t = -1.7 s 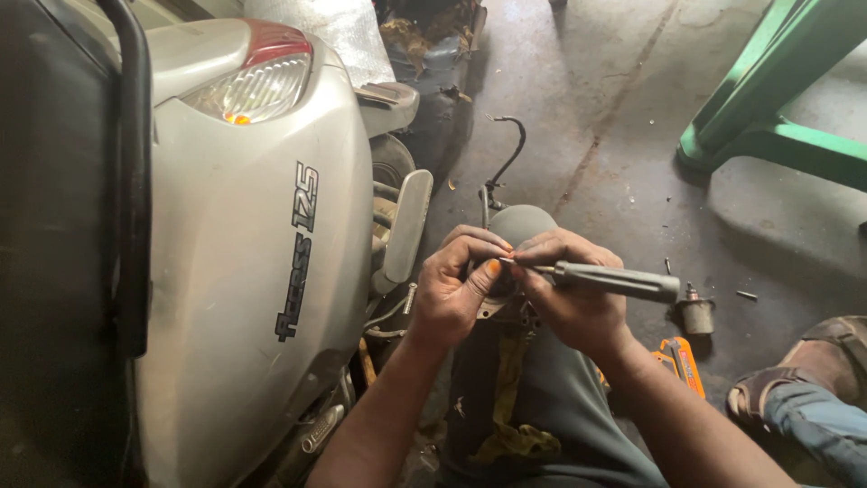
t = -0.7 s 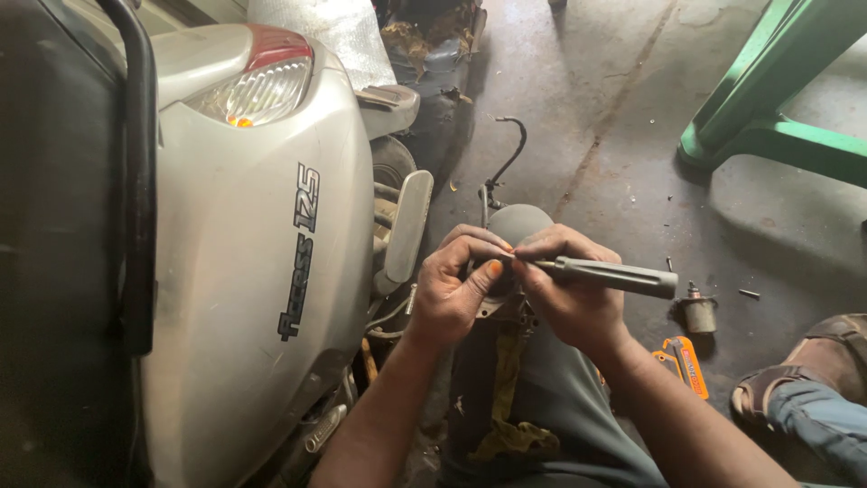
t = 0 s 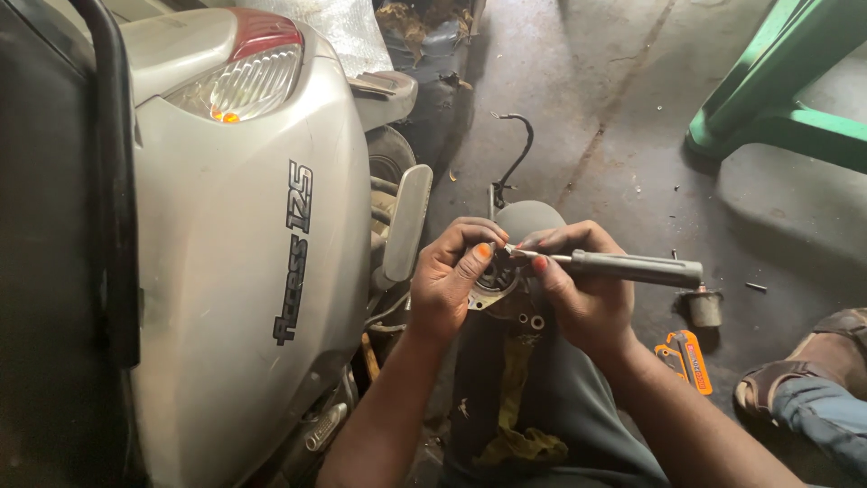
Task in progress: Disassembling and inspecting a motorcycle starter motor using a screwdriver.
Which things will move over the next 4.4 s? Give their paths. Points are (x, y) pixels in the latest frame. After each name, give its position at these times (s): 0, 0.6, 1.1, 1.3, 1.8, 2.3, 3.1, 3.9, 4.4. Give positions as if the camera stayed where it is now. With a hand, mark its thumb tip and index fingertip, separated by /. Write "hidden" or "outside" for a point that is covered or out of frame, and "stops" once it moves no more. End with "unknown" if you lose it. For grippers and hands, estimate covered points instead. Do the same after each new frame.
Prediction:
starter motor housing with wires: (499, 279) (499, 283) (507, 290) (506, 294) stops
grey-handled screwdriver: (623, 267) (597, 300) (607, 295) (604, 291) (600, 289) (600, 283) (607, 278) stops
left hand: (486, 247)/(498, 246) (492, 250)/(500, 249) (499, 257)/(506, 256) (496, 259)/(505, 258) (495, 258)/(503, 259) (496, 259)/(503, 260) (497, 262)/(504, 262) (500, 265)/(506, 264) (502, 267)/(508, 266)
right hand: (540, 260)/(547, 250) (515, 267)/(526, 258) (523, 272)/(527, 263) (519, 272)/(525, 262) stops

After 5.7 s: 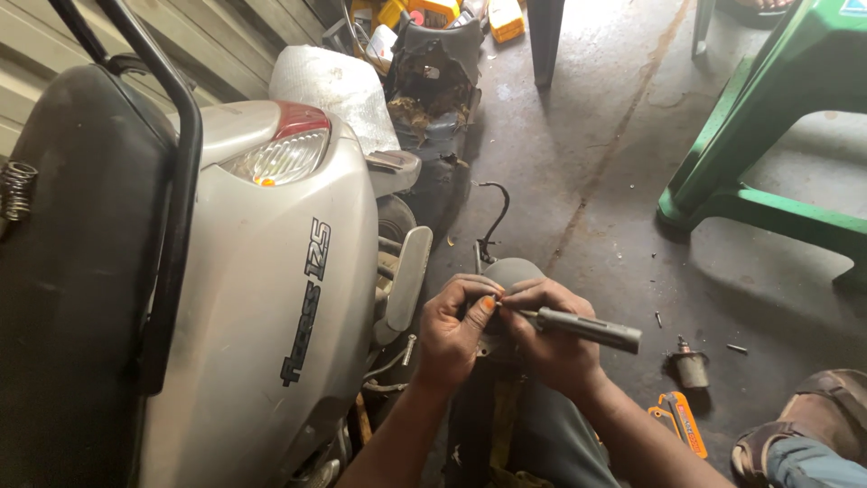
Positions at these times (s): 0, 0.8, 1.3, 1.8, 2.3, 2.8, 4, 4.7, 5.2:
starter motor housing with wires: (494, 331) (497, 330) (497, 330) (499, 331) (499, 327) (484, 308) (511, 319) (502, 321) (457, 303)
grey-handled screwdriver: (580, 327) (590, 322) (587, 320) (591, 320) (590, 322) (606, 283) (548, 266) (540, 283) (516, 318)
left hand: (490, 296)/(496, 297) (492, 296)/(498, 296) (492, 296)/(499, 296) (493, 298)/(500, 297) (492, 294)/(497, 294) (473, 281)/(485, 277) (492, 309)/(510, 297) (480, 319)/(502, 303) (438, 283)/(443, 245)
right hand: (506, 314)/(509, 304) (512, 309)/(513, 300) (509, 310)/(511, 300) (512, 309)/(513, 301) (507, 304)/(513, 295) (534, 280)/(534, 273) (513, 304)/(513, 273) (511, 297)/(506, 294) (505, 343)/(505, 330)

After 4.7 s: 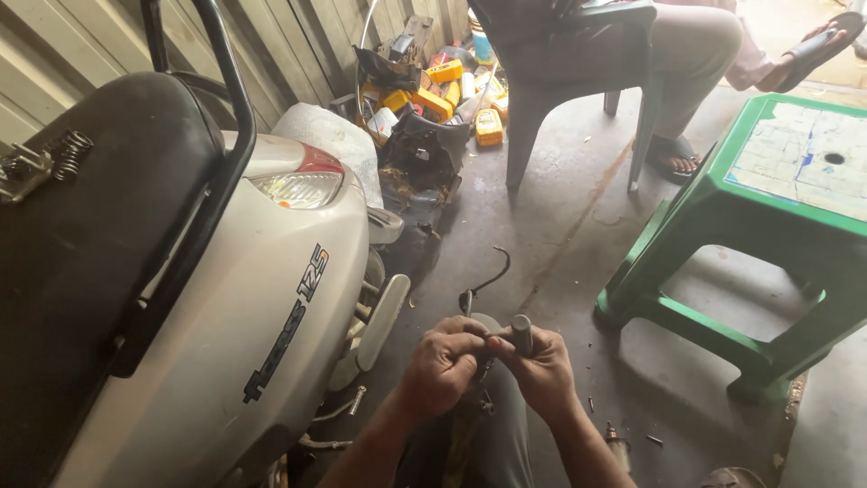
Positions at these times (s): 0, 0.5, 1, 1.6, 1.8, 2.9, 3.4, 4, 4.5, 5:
starter motor housing with wires: (485, 363) (444, 343) (441, 339) (491, 379) (491, 379) (449, 340) (558, 293) (633, 347) stops
grey-handled screwdriver: (522, 335) (498, 362) (440, 480) (537, 338) (533, 342) hidden (655, 386) (677, 392) (683, 391) (708, 367)
dirty yellow rag: (462, 447) (462, 447) (450, 430) (510, 329) (514, 326) (427, 450) hidden hidden hidden hidden
left hand: (468, 356)/(489, 345) (429, 321)/(439, 288) (427, 322)/(435, 286) (497, 356)/(508, 323) (494, 354)/(507, 329) (430, 329)/(437, 315) (544, 291)/(540, 249) (618, 320)/(610, 287) (613, 306)/(640, 333) (608, 314)/(633, 336)
right hand: (495, 343)/(490, 341) (486, 383)/(487, 372) outside/(449, 473) (504, 344)/(513, 331) (502, 344)/(509, 323) unknown

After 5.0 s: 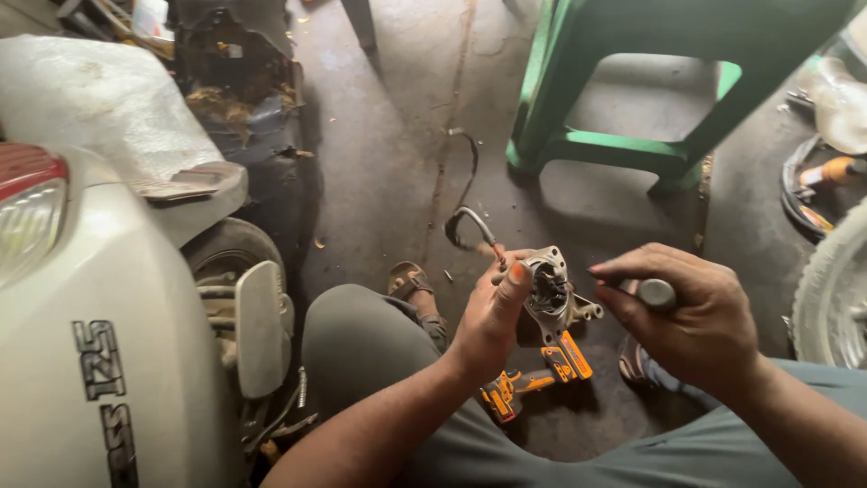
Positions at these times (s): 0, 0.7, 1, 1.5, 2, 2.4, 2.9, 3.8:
starter motor housing with wires: (549, 290) (562, 311) (561, 313) (559, 308) (557, 306) (565, 311) stops
grey-handled screwdriver: (648, 291) (619, 310) (629, 284) (612, 300) (613, 294) (624, 290) stops
left hand: (509, 269)/(551, 261) (566, 305)/(551, 285) (573, 308)/(551, 284) (595, 332)/(543, 295) (589, 321)/(549, 296) (593, 322)/(555, 296) (592, 323)/(555, 296) (587, 318)/(561, 302)
right hand: (602, 294)/(601, 273) (595, 315)/(596, 291) (598, 305)/(592, 294) (590, 318)/(598, 318) (581, 306)/(598, 313) (593, 308)/(602, 303) (596, 297)/(600, 308) (596, 301)/(598, 305)

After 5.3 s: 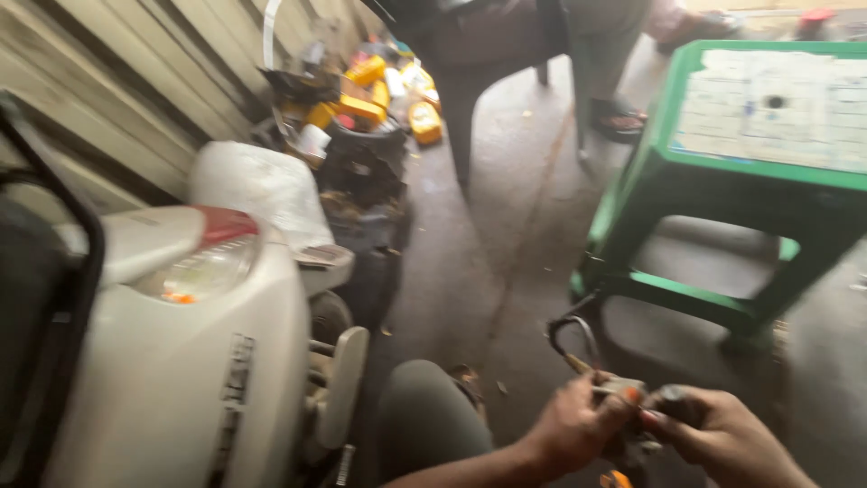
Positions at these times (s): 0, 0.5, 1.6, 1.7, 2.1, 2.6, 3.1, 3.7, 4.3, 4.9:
starter motor housing with wires: (620, 403) (602, 385) (578, 354) (592, 365) (622, 392) (637, 404) (631, 427) (625, 440) (630, 430) (615, 417)
grey-handled screwdriver: (673, 403) (705, 411) (727, 402) (736, 418) (693, 431) (691, 416) (688, 421) (670, 421) (673, 418) (663, 411)
left hand: (633, 395)/(624, 391) (572, 343)/(612, 368) (530, 320)/(587, 319) (546, 333)/(602, 336) (596, 369)/(640, 381) (619, 361)/(656, 385) (618, 369)/(648, 412) (626, 371)/(658, 425) (626, 366)/(651, 421) (609, 356)/(645, 403)
right hand: (652, 419)/(651, 417) (666, 416)/(672, 421) (674, 399)/(675, 394) (679, 404)/(683, 393) (652, 432)/(655, 404) (653, 422)/(648, 402) (647, 423)/(641, 412) (655, 433)/(643, 401) (662, 424)/(644, 393) (657, 418)/(635, 384)

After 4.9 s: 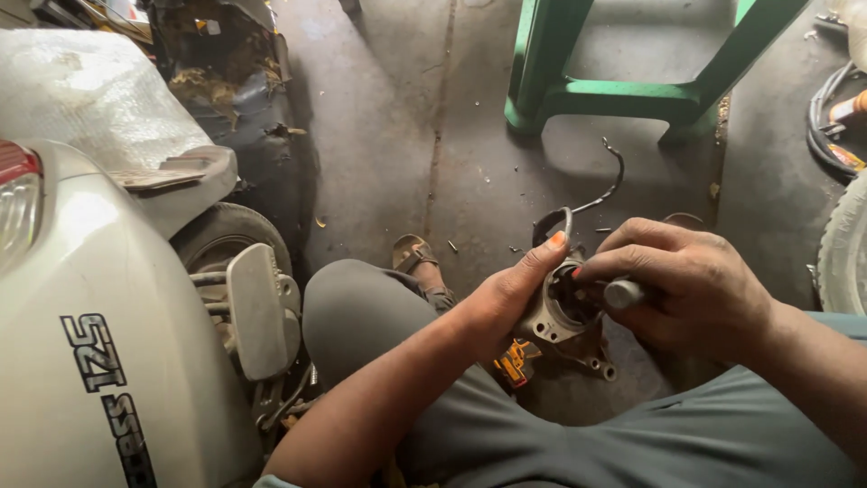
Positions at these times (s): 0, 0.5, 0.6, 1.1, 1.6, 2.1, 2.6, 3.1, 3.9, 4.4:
starter motor housing with wires: (566, 304) (563, 306) (567, 310) (576, 331) (576, 333) (578, 333) stops
grey-handled screwdriver: (620, 293) (624, 271) (622, 264) (631, 295) (631, 285) stops
left hand: (552, 235)/(598, 279) (549, 241)/(593, 280) (561, 256)/(596, 281) (579, 297)/(590, 304) (584, 295)/(606, 293) (589, 307)/(606, 306) (590, 307)/(607, 297) stops
right hand: (613, 299)/(585, 270) (592, 287)/(584, 270) (590, 286)/(583, 272) (605, 307)/(597, 288) (607, 306)/(600, 290) (604, 313)/(599, 301) (612, 317)/(607, 302) (609, 317)/(607, 307) (612, 308)/(606, 298) (611, 311)/(609, 298)

